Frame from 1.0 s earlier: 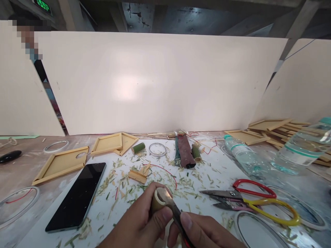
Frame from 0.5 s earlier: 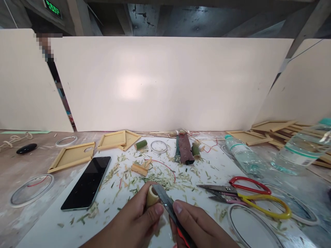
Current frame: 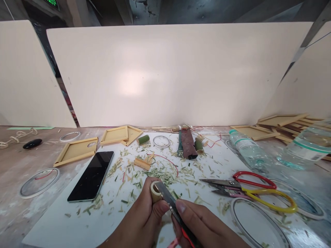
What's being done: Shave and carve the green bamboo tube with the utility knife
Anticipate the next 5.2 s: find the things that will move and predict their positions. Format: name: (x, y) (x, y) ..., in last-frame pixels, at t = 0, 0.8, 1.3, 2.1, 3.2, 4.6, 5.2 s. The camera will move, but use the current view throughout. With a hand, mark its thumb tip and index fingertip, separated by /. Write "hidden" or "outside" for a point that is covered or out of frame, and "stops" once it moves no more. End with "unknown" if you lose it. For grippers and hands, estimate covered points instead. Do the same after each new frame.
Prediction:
pale green carved bamboo tube: (156, 192) (157, 193) (152, 202) (159, 201) (156, 208) (156, 204) (158, 204)
red utility knife: (179, 218) (193, 207) (196, 214) (193, 208) (190, 217) hidden (195, 196)
left hand: (167, 194)/(167, 196) (154, 179)/(169, 195) (155, 177)/(164, 195) (168, 203)/(170, 209) (176, 203)/(168, 214) (178, 208)/(168, 213) (178, 222)/(167, 200)
right hand: (173, 194)/(178, 229) (176, 184)/(179, 199) (180, 179)/(172, 194) (184, 190)/(206, 228) (173, 216)/(187, 225) unknown

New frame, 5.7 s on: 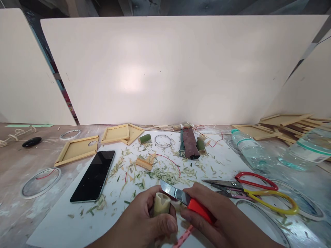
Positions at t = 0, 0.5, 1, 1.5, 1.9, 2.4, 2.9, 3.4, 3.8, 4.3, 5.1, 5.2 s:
pale green carved bamboo tube: (161, 205) (159, 204) (159, 204) (159, 204) (164, 204) (163, 203) (165, 204) (165, 213) (167, 214) (169, 221) (168, 220) (167, 224)
red utility knife: (192, 204) (188, 212) (186, 215) (194, 203) (190, 220) (192, 204) (190, 215) (192, 204) (195, 216) (194, 224) (194, 205) (194, 215)
left hand: (184, 218)/(172, 208) (181, 221)/(168, 202) (180, 208)/(171, 202) (185, 209)/(174, 208) (188, 234)/(173, 215) (192, 210)/(183, 212) (193, 226)/(177, 218) (194, 234)/(183, 234) (198, 238)/(174, 233) outside/(182, 244) (197, 239)/(183, 231) (198, 244)/(183, 234)
right hand: (183, 206)/(185, 211) (180, 216)/(191, 230) (182, 221)/(178, 211) (188, 208)/(182, 199) (182, 227)/(181, 220) (187, 208)/(180, 195) (183, 224)/(178, 213) (185, 211)/(185, 209) (195, 222)/(191, 220) (187, 226)/(189, 222) (184, 209)/(191, 215) (184, 220)/(196, 228)

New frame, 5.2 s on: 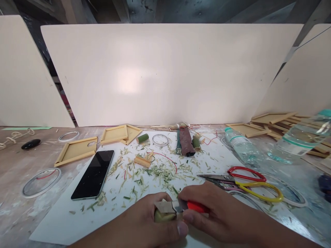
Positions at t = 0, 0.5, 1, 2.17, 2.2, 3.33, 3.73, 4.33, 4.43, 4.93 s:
pale green carved bamboo tube: (164, 214) (164, 206) (162, 211) (158, 202) (159, 203) (159, 201) (161, 205) (160, 198) (159, 197) (159, 204)
red utility knife: (188, 205) (189, 212) (192, 198) (191, 195) (191, 195) (190, 192) (183, 197) (184, 206) (184, 204) (191, 193)
left hand: (191, 228)/(178, 223) (194, 239)/(174, 221) (188, 229)/(177, 230) (185, 205)/(175, 217) (185, 207)/(174, 216) (185, 206)/(171, 213) (186, 199)/(176, 215) (183, 204)/(173, 207) (183, 202)/(176, 205) (185, 214)/(166, 227)
right hand: (180, 210)/(191, 217) (183, 217)/(188, 220) (184, 203)/(189, 212) (182, 204)/(188, 202) (182, 206)/(187, 203) (182, 198)/(179, 190) (179, 206)/(173, 195) (180, 211)/(178, 209) (179, 210)/(176, 206) (181, 199)/(185, 199)

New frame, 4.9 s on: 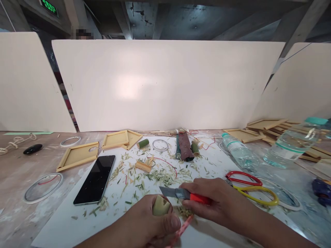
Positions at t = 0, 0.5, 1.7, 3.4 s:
pale green carved bamboo tube: (161, 206) (162, 211) (163, 216) (164, 219)
red utility knife: (191, 196) (191, 216) (194, 218) (182, 216)
left hand: (186, 214)/(168, 229) (189, 230)/(172, 225) (192, 245)/(179, 233) (192, 219)/(176, 233)
right hand: (182, 203)/(185, 203) (184, 225)/(188, 217) (185, 228)/(189, 220) (181, 209)/(197, 240)

